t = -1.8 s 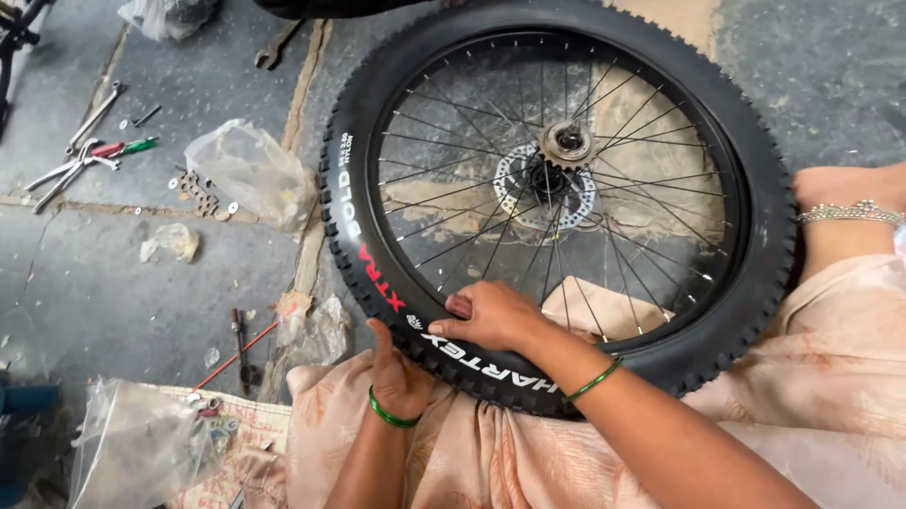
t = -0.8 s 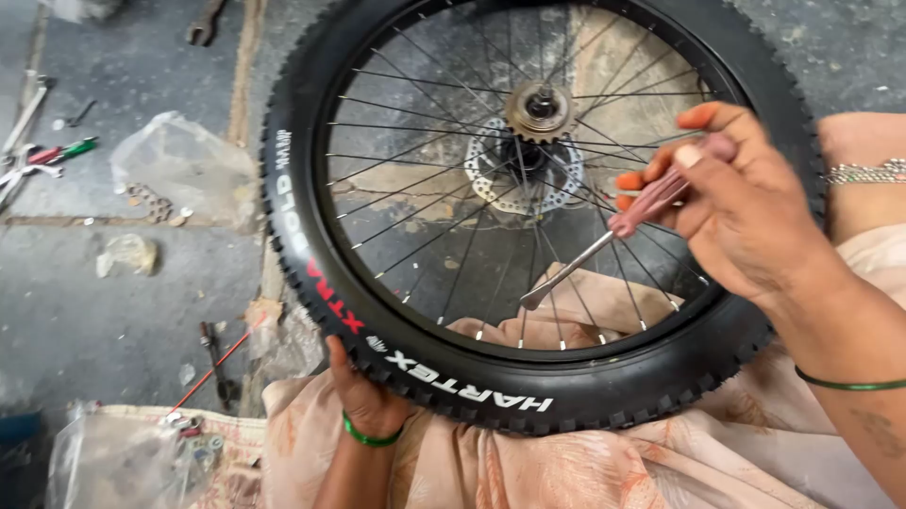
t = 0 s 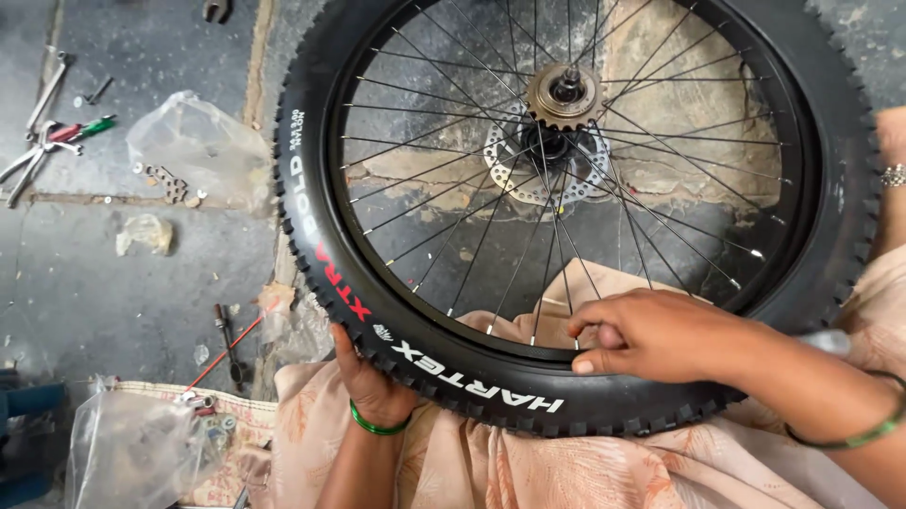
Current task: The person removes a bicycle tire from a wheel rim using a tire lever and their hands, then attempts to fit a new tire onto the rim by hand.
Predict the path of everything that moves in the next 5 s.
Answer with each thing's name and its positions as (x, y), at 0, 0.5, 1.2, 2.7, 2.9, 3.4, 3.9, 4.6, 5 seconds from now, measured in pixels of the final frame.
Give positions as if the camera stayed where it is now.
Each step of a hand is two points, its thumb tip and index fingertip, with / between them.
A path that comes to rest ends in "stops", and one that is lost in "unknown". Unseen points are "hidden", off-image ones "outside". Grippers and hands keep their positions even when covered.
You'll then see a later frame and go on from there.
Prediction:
black Hartex bicycle tire: (573, 170) (551, 157) (544, 168) (463, 183) (455, 190) (473, 189) (490, 186) (510, 208) (498, 213)
spoked wheel rim with sprocket and brake disc: (559, 158) (547, 130) (537, 157) (509, 159) (501, 159) (507, 161) (503, 166) (507, 181) (495, 182)
red-handled screwdriver lever: (715, 339) (648, 309) (550, 362) (761, 420) (792, 369) (785, 358) (711, 327) (717, 339) (715, 385)
left hand: (330, 327)/(373, 292) (311, 282)/(353, 249) (280, 249)/(314, 222) (238, 258)/(275, 229) (235, 257)/(273, 227) (252, 243)/(281, 218) (261, 242)/(293, 213) (267, 256)/(332, 241) (259, 263)/(329, 234)
right hand: (577, 378)/(571, 326) (525, 376)/(515, 328) (424, 375)/(460, 340) (638, 430)/(637, 392) (673, 388)/(681, 337) (660, 402)/(632, 347) (616, 429)/(644, 376) (603, 418)/(647, 372) (580, 427)/(566, 344)

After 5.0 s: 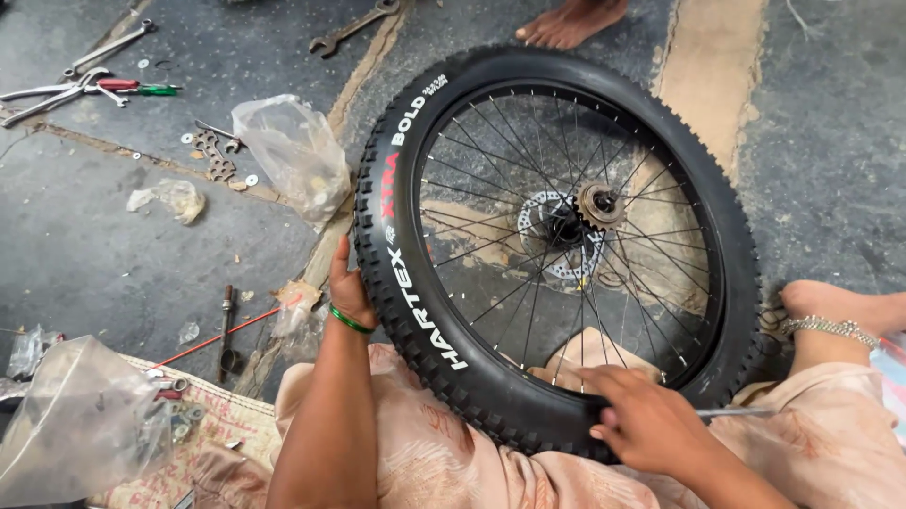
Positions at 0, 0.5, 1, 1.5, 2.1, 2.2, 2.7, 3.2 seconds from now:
black Hartex bicycle tire: (558, 254) (561, 244) (560, 248) (557, 246) (549, 240) (548, 234) (552, 236) (558, 244)
spoked wheel rim with sprocket and brake disc: (563, 232) (563, 226) (567, 224) (561, 217) (558, 214) (556, 214) (554, 215) (561, 222)
red-handled screwdriver lever: (694, 413) (531, 315) (456, 280) (440, 259) (632, 327) (664, 339) (821, 394) (771, 425)
left hand: (339, 237)/(402, 235) (349, 233)/(416, 230) (341, 217)/(404, 212) (348, 228)/(389, 224) (347, 228)/(394, 217) (347, 228)/(383, 214) (358, 246)/(388, 237) (371, 235)/(393, 238)
right hand: (583, 437)/(580, 370) (419, 340)/(457, 267) (417, 301)/(428, 280) (404, 274)/(423, 263) (485, 279)/(491, 253) (619, 267)/(599, 251) (892, 355)/(875, 359) (784, 327)/(758, 332)

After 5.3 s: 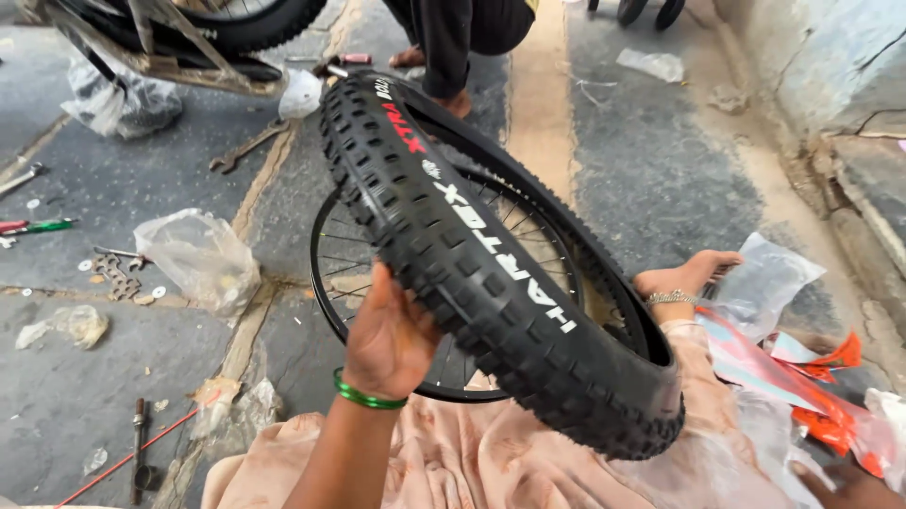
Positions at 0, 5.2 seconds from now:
black Hartex bicycle tire: (503, 262) (685, 277)
left hand: (375, 271)/(421, 244) (419, 260)/(356, 216)

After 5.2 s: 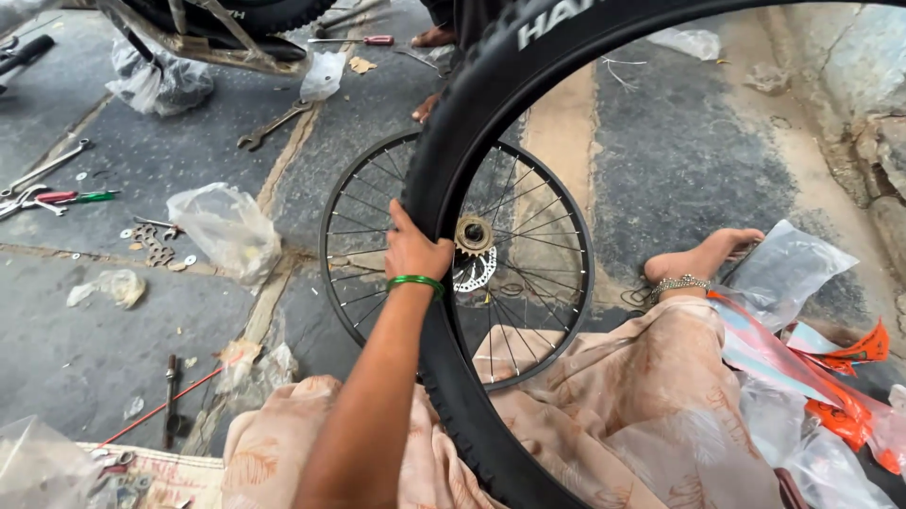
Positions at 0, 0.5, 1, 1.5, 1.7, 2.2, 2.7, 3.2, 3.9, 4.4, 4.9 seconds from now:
black Hartex bicycle tire: (708, 269) (659, 312) (541, 270) (483, 277) (477, 280) (464, 283) (461, 274) (463, 268) (473, 271) (479, 268) (480, 272)
left hand: (440, 244)/(380, 200) (398, 252)/(377, 215) (284, 220)/(260, 197) (281, 228)/(257, 212) (286, 226)/(260, 211) (282, 220)/(256, 206) (267, 232)/(248, 227) (263, 253)/(248, 251) (278, 235)/(261, 217) (306, 257)/(274, 226) (287, 265)/(257, 265)

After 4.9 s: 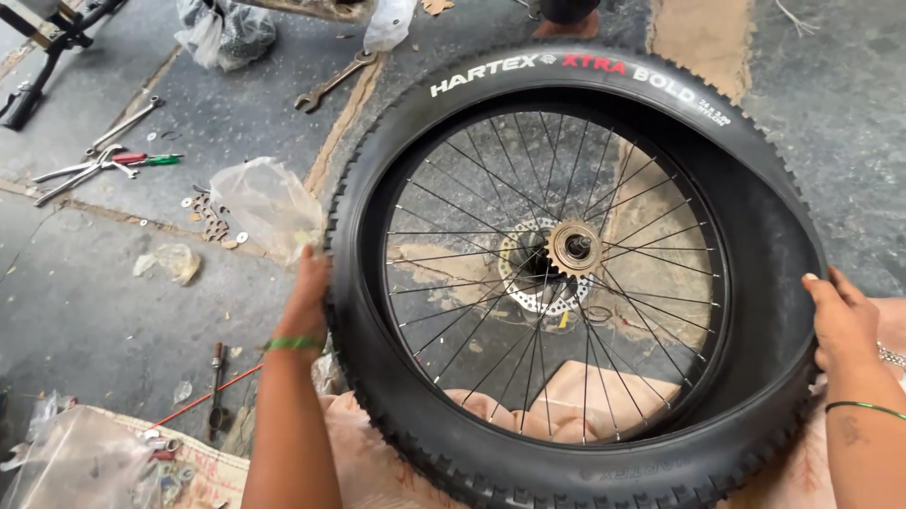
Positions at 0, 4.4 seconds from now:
black Hartex bicycle tire: (578, 280) (617, 286)
left hand: (339, 261)/(312, 252) (340, 305)/(369, 298)

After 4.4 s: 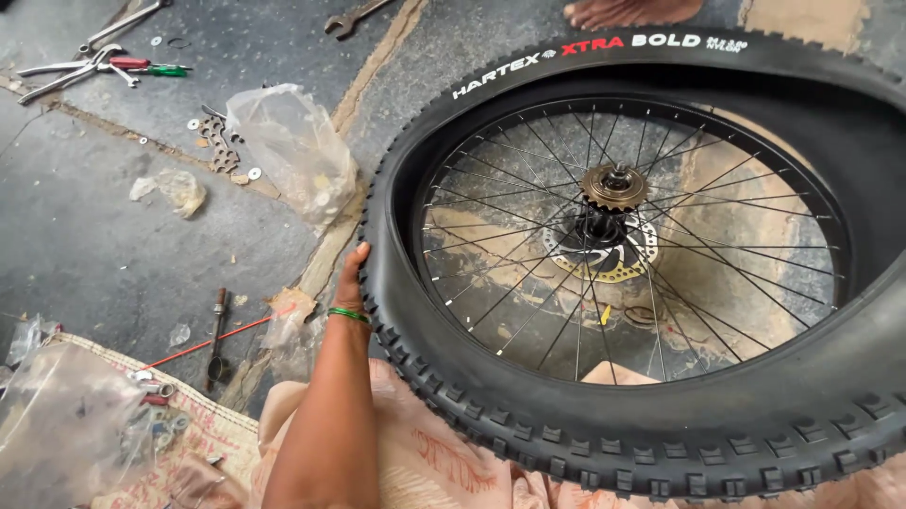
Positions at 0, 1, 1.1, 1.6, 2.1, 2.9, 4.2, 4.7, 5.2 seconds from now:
black Hartex bicycle tire: (658, 262) (632, 250) (628, 246) (620, 227) (617, 228) (634, 238) (643, 229) (655, 220) (649, 226)
spoked wheel rim with sprocket and brake disc: (603, 233) (601, 225) (601, 222) (608, 214) (604, 220) (612, 237) (637, 222) (646, 213) (643, 218)
left hand: (364, 245)/(392, 242) (342, 229)/(406, 215) (353, 230)/(426, 219) (408, 243)/(449, 241) (423, 260)/(433, 255) (418, 267)/(426, 261) (388, 233)/(448, 223) (423, 247)/(482, 236) (426, 232)/(476, 231)

